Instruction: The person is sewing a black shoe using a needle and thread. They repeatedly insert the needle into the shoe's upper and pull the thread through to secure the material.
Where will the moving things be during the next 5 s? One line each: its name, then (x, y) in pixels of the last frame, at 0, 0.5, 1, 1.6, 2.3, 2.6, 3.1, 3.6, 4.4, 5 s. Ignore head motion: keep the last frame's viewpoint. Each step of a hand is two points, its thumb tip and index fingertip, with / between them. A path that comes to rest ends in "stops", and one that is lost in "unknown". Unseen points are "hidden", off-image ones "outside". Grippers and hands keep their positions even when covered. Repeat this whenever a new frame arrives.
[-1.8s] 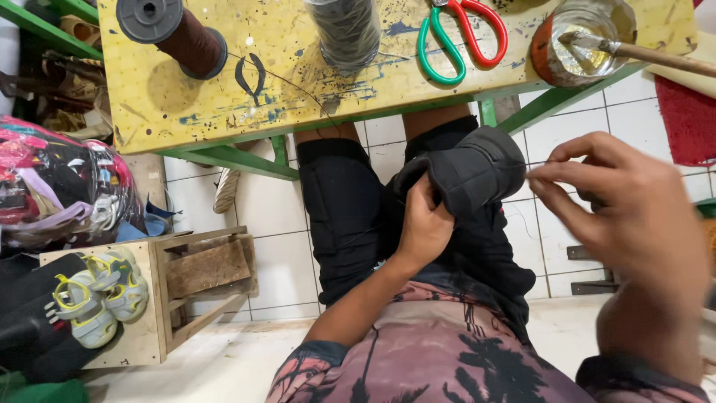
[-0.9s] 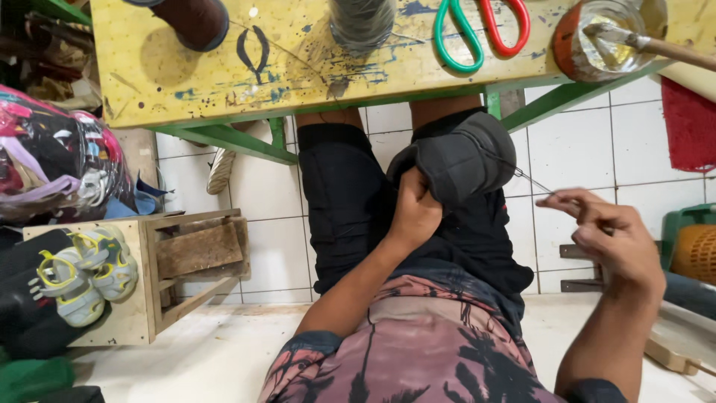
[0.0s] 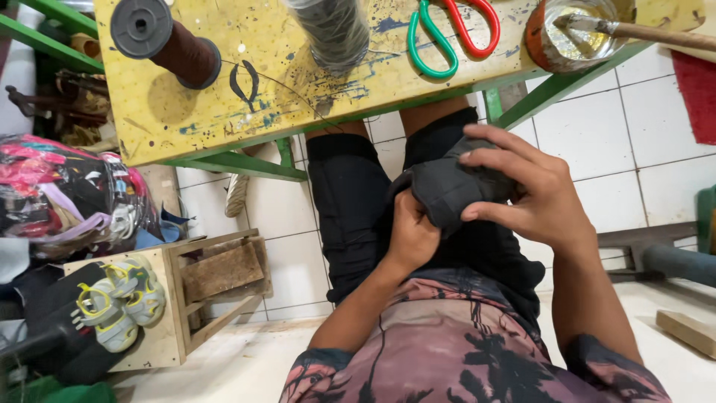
sewing awl needle: (519, 193) (529, 185) (545, 240) (498, 212) (511, 211) (513, 210) (605, 200) (494, 206) (491, 201) (502, 200)
left hand: (446, 198)/(458, 185) (416, 208)/(442, 231) (443, 212)/(446, 190) (442, 217)/(445, 196) (448, 215)/(452, 197) (434, 221)/(428, 203) (434, 219)/(438, 221) (434, 216)/(445, 208) (435, 217)/(446, 208) (458, 213)/(464, 200)
right hand: (462, 216)/(465, 162) (479, 216)/(486, 154) (503, 238)/(528, 254) (467, 219)/(515, 218) (472, 216)/(523, 216) (476, 220)/(518, 212) (582, 170)/(574, 138) (506, 199)/(489, 198) (503, 204)/(484, 194) (511, 207)/(503, 201)

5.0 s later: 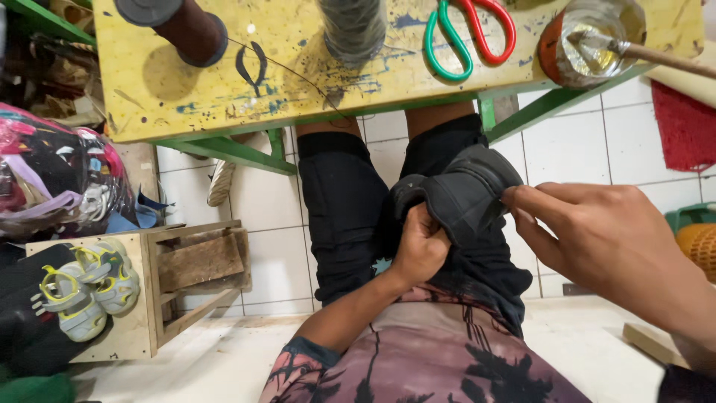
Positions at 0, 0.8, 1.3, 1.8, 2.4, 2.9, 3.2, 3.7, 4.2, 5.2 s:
black shoe: (462, 193) (474, 175) (473, 170) (479, 167) (486, 165) (479, 163) (475, 160) (472, 160) (426, 159) (445, 146)
sewing awl needle: (515, 206) (528, 185) hidden hidden hidden hidden hidden (539, 179) (530, 193) (536, 200)
black sewing thread: hidden hidden hidden hidden hidden hidden (558, 140) (523, 165) (484, 153) (498, 163)
left hand: (463, 216)/(470, 204) (468, 199)/(469, 195) (420, 193)/(423, 194) (475, 175)/(487, 150) (476, 182)/(476, 191) (474, 182)/(483, 184) (459, 173)/(465, 177) (449, 179)/(467, 148) (422, 190)/(418, 159) (431, 171)/(431, 144)
right hand: (524, 213)/(517, 206) (523, 191)/(528, 166) (532, 181)/(525, 168) (535, 169)/(539, 162) (554, 179)/(543, 177) (542, 151)/(529, 160) (626, 132)/(595, 141) (542, 162)/(537, 179) (486, 182)/(487, 177) (514, 219)/(537, 222)

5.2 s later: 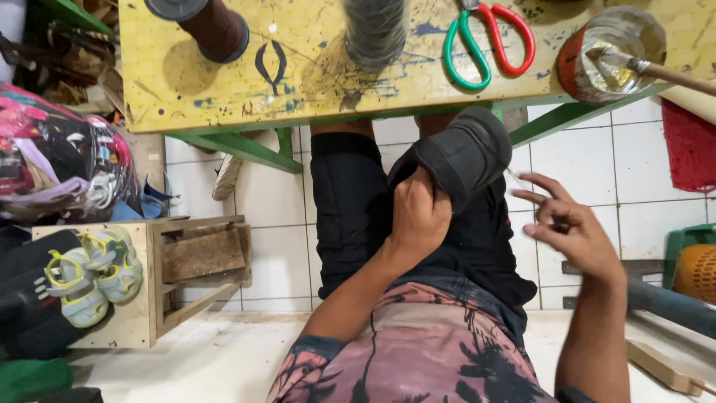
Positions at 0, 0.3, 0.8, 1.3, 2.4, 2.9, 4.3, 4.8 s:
black shoe: (461, 154) (448, 151) (454, 149) (445, 158) (456, 191) (457, 193) (447, 192) (444, 193)
sewing awl needle: (548, 213) hidden hidden hidden (524, 239) (518, 213) (501, 205) (495, 205)
black sewing thread: (511, 174) (536, 222) hidden hidden hidden hidden hidden hidden
left hand: (446, 179)/(447, 152) (428, 178)/(436, 173) (434, 181)/(428, 190) (344, 180)/(365, 194) (441, 228)/(424, 193) (449, 218)/(443, 196) (435, 217)/(429, 198) (436, 220)/(427, 202)
right hand: (525, 230)/(548, 235) (560, 302)/(576, 306) (457, 176)/(489, 103) (456, 159)/(473, 103) (481, 244)/(492, 203) (473, 228)/(526, 219) (509, 207)/(498, 201) (502, 206)/(493, 202)

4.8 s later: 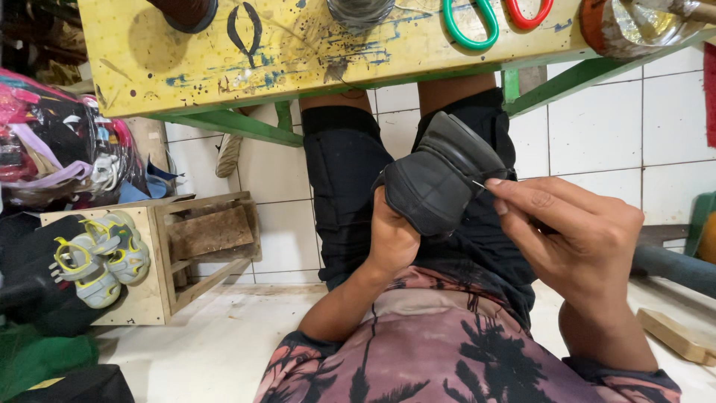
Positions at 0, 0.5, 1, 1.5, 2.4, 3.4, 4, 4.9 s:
black shoe: (442, 174) (451, 176) (461, 187) (466, 176) (460, 159) (439, 152) (445, 129) (449, 130)
sewing awl needle: (494, 193) (506, 195) (538, 212) (534, 194) (516, 186) hidden (612, 37) (514, 128)
left hand: (433, 203)/(424, 184) (443, 213)/(425, 186) (467, 215)/(461, 183) (478, 211)/(492, 195) (417, 173)/(431, 181) (448, 176)/(450, 171) (436, 134)/(443, 121) (415, 132)/(426, 119)
right hand: (503, 193)/(493, 190) (521, 200)/(501, 193) (532, 216)/(499, 157) (522, 201)/(522, 154) (511, 175)/(522, 157) (526, 152)/(486, 146) (589, 49)/(592, 21) (496, 130)/(484, 111)

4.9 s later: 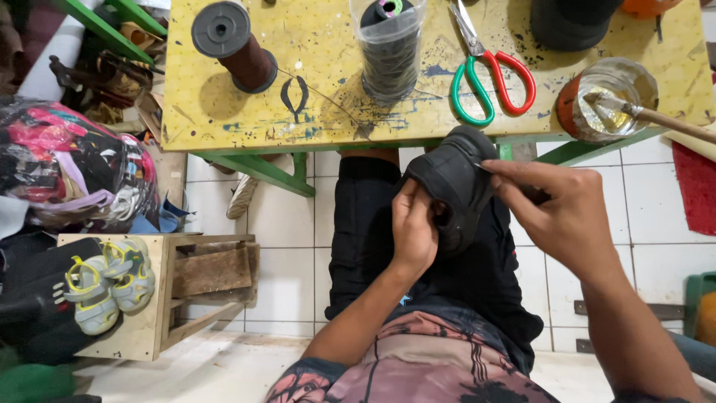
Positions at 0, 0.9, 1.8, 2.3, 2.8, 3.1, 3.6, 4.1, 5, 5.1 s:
sewing awl needle: (509, 180) (512, 158) hidden hidden hidden hidden hidden hidden (544, 195) (572, 203)
left hand: (427, 182)/(437, 172) (453, 191)/(450, 197) (428, 217)/(430, 225) (447, 200)/(448, 185) (450, 200)/(455, 191) (443, 199)/(450, 200) (452, 200)/(458, 200) (447, 194)/(457, 172) (439, 200)/(444, 172) (438, 199)/(444, 171)
right hand: (496, 181)/(486, 166) (502, 161)/(492, 162) (504, 161)/(501, 160) (478, 173)/(486, 162) (480, 173)/(486, 166) (490, 169)/(489, 170) (506, 165)/(498, 166) (540, 130)/(552, 120) (518, 198)/(510, 198) (535, 217)/(530, 120)

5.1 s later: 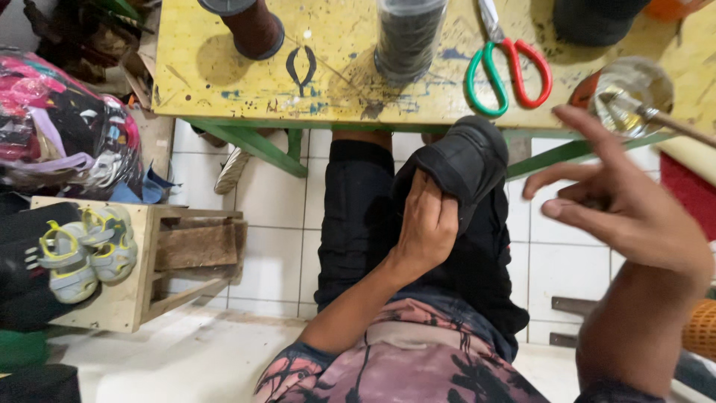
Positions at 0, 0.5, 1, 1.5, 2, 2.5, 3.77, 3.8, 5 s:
sewing awl needle: (587, 201) (529, 193) (535, 189) (527, 193) (521, 196) (515, 200) (514, 178) (514, 177) (594, 200)
black sewing thread: (511, 169) (504, 152) (505, 160) (536, 202) (528, 234) (491, 163) hidden hidden hidden
left hand: (447, 188)/(455, 160) (454, 190)/(463, 167) (453, 185)/(458, 157) (448, 188)/(456, 166) (446, 193)/(457, 171) (434, 193)/(438, 188) (454, 179)/(463, 173) (454, 179)/(463, 173) (449, 178)/(457, 173)
right hand: (548, 212)/(554, 112) (510, 153)/(508, 152) (497, 183)/(500, 183) (584, 285)/(593, 280) (530, 303)/(533, 291) (472, 190)/(514, 205) (479, 189)/(527, 183) (479, 189)/(526, 184) (572, 165)/(567, 137)

